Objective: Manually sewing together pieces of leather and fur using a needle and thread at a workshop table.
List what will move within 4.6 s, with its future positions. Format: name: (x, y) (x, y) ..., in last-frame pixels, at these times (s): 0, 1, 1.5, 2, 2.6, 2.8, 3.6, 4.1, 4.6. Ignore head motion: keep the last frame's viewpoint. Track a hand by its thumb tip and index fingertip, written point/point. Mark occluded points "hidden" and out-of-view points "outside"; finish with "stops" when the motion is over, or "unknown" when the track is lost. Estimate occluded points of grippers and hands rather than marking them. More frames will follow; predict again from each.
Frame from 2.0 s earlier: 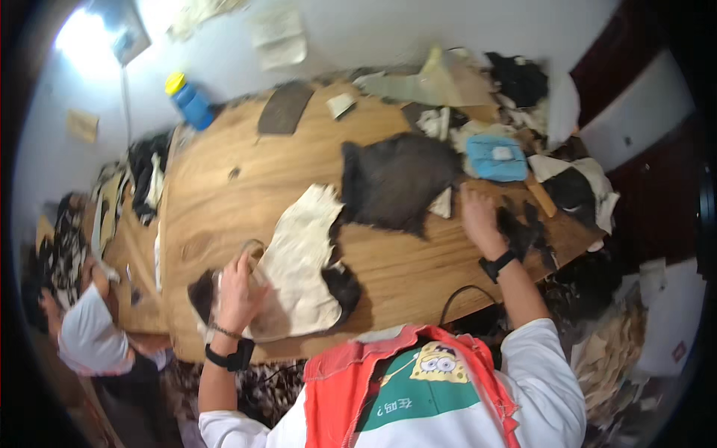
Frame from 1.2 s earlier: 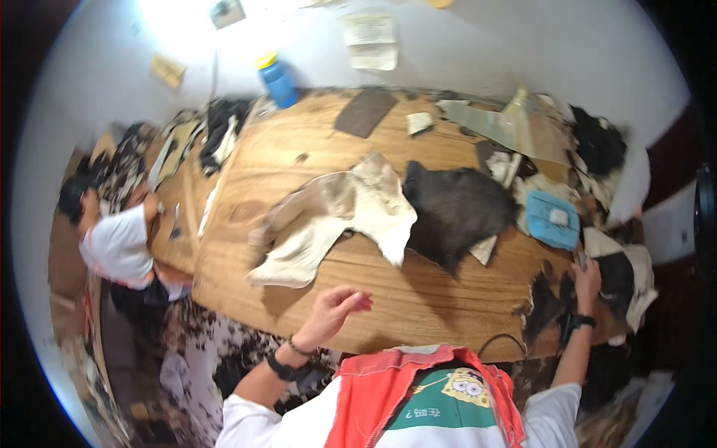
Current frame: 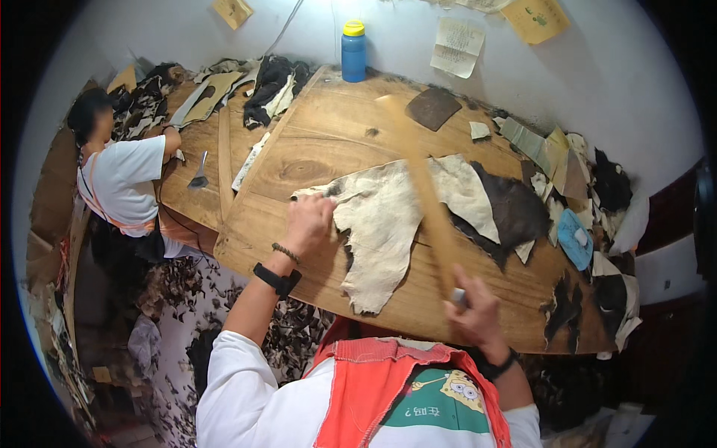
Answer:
large cream hide with dark fur backing: (392, 213) (402, 210) (416, 200) stops
long wooden ruler: (426, 196) (363, 243) (372, 245) (372, 247) (362, 247) (362, 246) (359, 242) (357, 244) (372, 213)
metal leather-cutting knife: (459, 297) (428, 210) (351, 164) (350, 171) (368, 202) (371, 215) (416, 297) (403, 261) (406, 285)
ragged strip of fur hide: hidden hidden hidden hidden (344, 267) (344, 280) (315, 253) (305, 234) (299, 222)
left hand: (333, 212)/(330, 197) (333, 193)/(328, 185) (334, 188)/(329, 186) (332, 184)/(330, 185) (349, 240)/(341, 242) (359, 240)/(352, 241) (311, 230)/(309, 228) (307, 257)/(308, 237) (307, 256)/(302, 229)
right hand: (451, 305)/(458, 267) (423, 202)/(405, 207) (341, 178)/(341, 179) (341, 183)/(345, 182) (356, 216)/(356, 214) (360, 225)/(360, 222) (394, 299)/(394, 297) (403, 277)/(396, 258) (405, 295)/(419, 263)

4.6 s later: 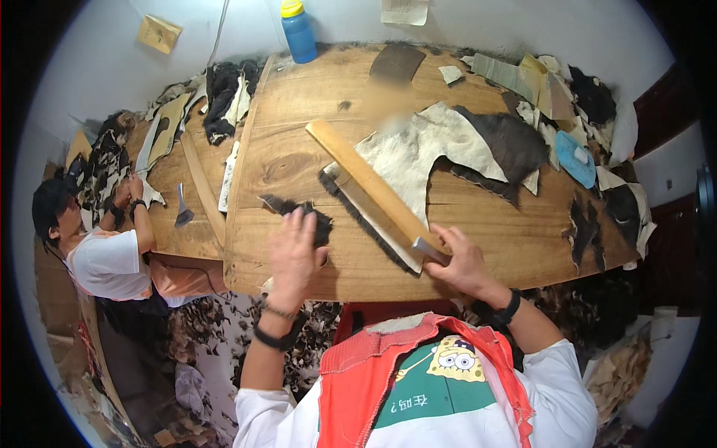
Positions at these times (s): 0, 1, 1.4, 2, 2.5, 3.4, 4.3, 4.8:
large cream hide with dark fur backing: (412, 157) (412, 152) (415, 147) (423, 142) stops
squarish dark fur piece with cream back: (511, 148) (491, 152) (558, 127) (393, 153) (369, 151) (308, 173) (333, 162) (351, 155)
long wooden ruler: (379, 190) (546, 134) stops
metal leather-cutting knife: (430, 251) (570, 179) stops
left hand: (320, 254)/(306, 228) (400, 187)/(369, 155) (413, 175)/(387, 138) (342, 209)/(332, 180) (323, 197)/(328, 183) (335, 136)/(332, 136) unknown
right hand: (432, 261)/(435, 225) (515, 150)/(522, 142) (572, 99)/(578, 106) (494, 122)/(490, 123) (373, 222)/(371, 193) (360, 198)/(354, 214) (389, 184)/(398, 146) (406, 145)/(426, 125)

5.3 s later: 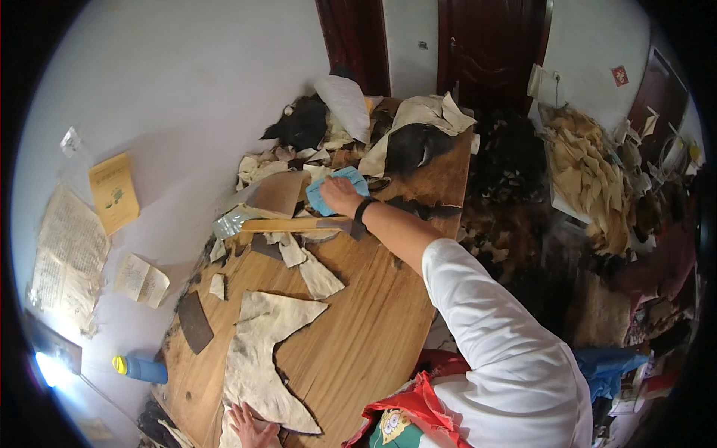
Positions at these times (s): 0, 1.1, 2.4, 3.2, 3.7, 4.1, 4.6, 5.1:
squarish dark fur piece with cream back: (237, 435) (237, 435) outside (263, 447) outside outside outside outside
left hand: (273, 426)/(245, 403) (247, 430)/(244, 421) (239, 399)/(236, 397) (240, 402)/(235, 400) (238, 404)/(235, 402) (240, 402)/(235, 399) (238, 405)/(235, 403) (220, 418)/(219, 414)
right hand: (322, 197)/(324, 198) (296, 220)/(297, 223) (245, 402)/(249, 402) (236, 391)/(240, 390) (243, 403)/(239, 389) (238, 409)/(236, 407) (248, 438)/(247, 437) (217, 413)/(221, 414)

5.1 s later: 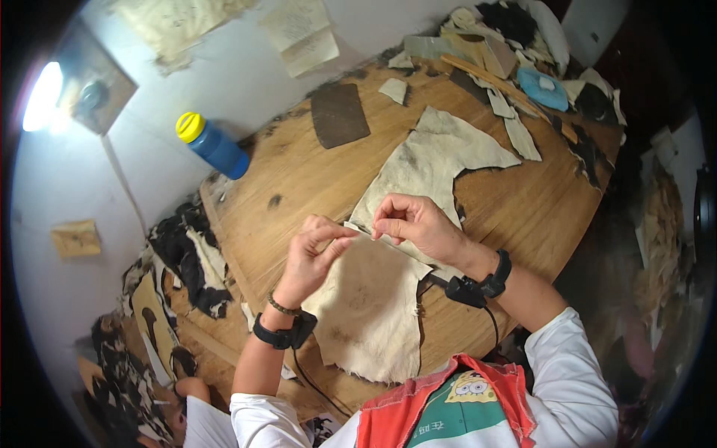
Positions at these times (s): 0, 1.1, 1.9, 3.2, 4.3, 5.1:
sewing needle: (367, 234) (529, 373) (524, 372) (503, 385) (495, 408) (491, 408)
length of white thread: hidden hidden (502, 367) (484, 374) (488, 398) (484, 419)
left hand: (348, 240)/(350, 233) (522, 374)/(518, 373) (497, 371)/(493, 376) (488, 384)/(488, 377) (484, 423)/(487, 413) (489, 421)/(488, 411)
right hand: (377, 225)/(378, 230) (529, 367)/(529, 365) (536, 362)/(534, 357) (509, 376)/(506, 377) (500, 403)/(500, 402) (494, 401)/(495, 403)

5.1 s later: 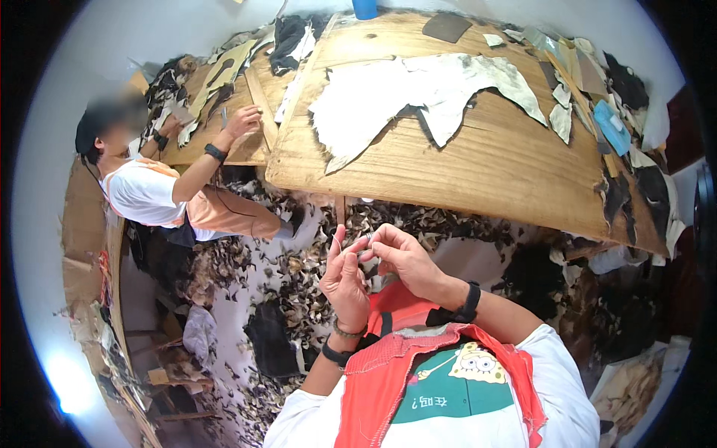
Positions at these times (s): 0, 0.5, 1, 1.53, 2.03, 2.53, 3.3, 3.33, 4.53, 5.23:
sewing needle: (365, 246) (365, 247) (372, 261) (372, 269) (374, 272) hidden hidden hidden hidden (441, 245)
length of white thread: (350, 244) (356, 244) (367, 260) (364, 268) (374, 269) (399, 256) (442, 260) (449, 257) (432, 252) (425, 249)
left hand: (350, 254)/(360, 242) (348, 251)/(358, 243) (344, 252)/(359, 254) (346, 253)/(358, 259) (359, 250)/(370, 258) (270, 250)/(275, 248) (438, 253)/(444, 256) (441, 254)/(447, 257) (410, 248)/(410, 249) (409, 254)/(412, 262)
right hand: (373, 242)/(372, 247) (375, 242)/(373, 244) (382, 261)/(384, 263) (382, 262)/(379, 259) (382, 268)/(383, 261) (522, 253)/(523, 251) (454, 264)/(454, 255) (449, 264)/(449, 255) (518, 232)/(507, 218) (452, 246)/(450, 262)

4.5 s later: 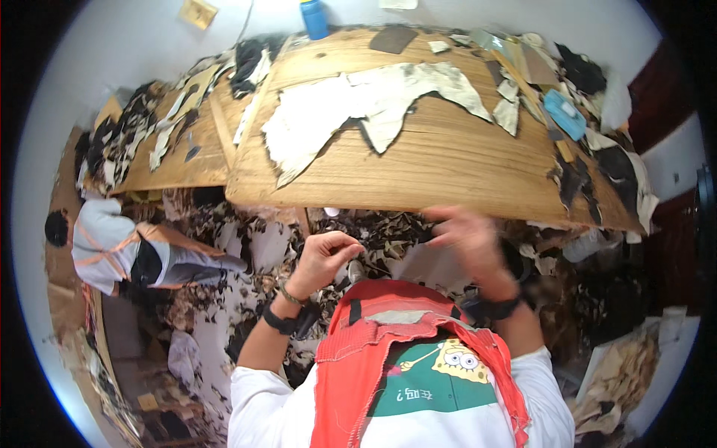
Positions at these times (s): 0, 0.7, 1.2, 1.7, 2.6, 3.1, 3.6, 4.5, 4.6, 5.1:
sewing needle: hidden (380, 242) (370, 266) (367, 277) (366, 286) (362, 282) (363, 285) hidden hidden hidden
length of white thread: (375, 251) (366, 248) (355, 268) (343, 280) (352, 289) (346, 282) (337, 285) (341, 256) (347, 267) (382, 283)
left hand: (354, 249)/(355, 250) (352, 254)/(357, 261) (337, 267)/(342, 273) (307, 267)/(305, 265) (337, 296)/(343, 301) (313, 271)/(321, 280) (319, 276)/(316, 269) (211, 302)/(207, 297) (198, 310)/(193, 307) (174, 299)/(178, 295)
right hand: (459, 223)/(448, 212) (390, 242)/(391, 258) (388, 255)/(391, 258) (380, 271)/(388, 279) (376, 280)/(389, 289) (373, 277)/(387, 288) (374, 278)/(387, 285) (534, 185)/(527, 181) (574, 179)/(569, 173) (649, 194)/(645, 190)

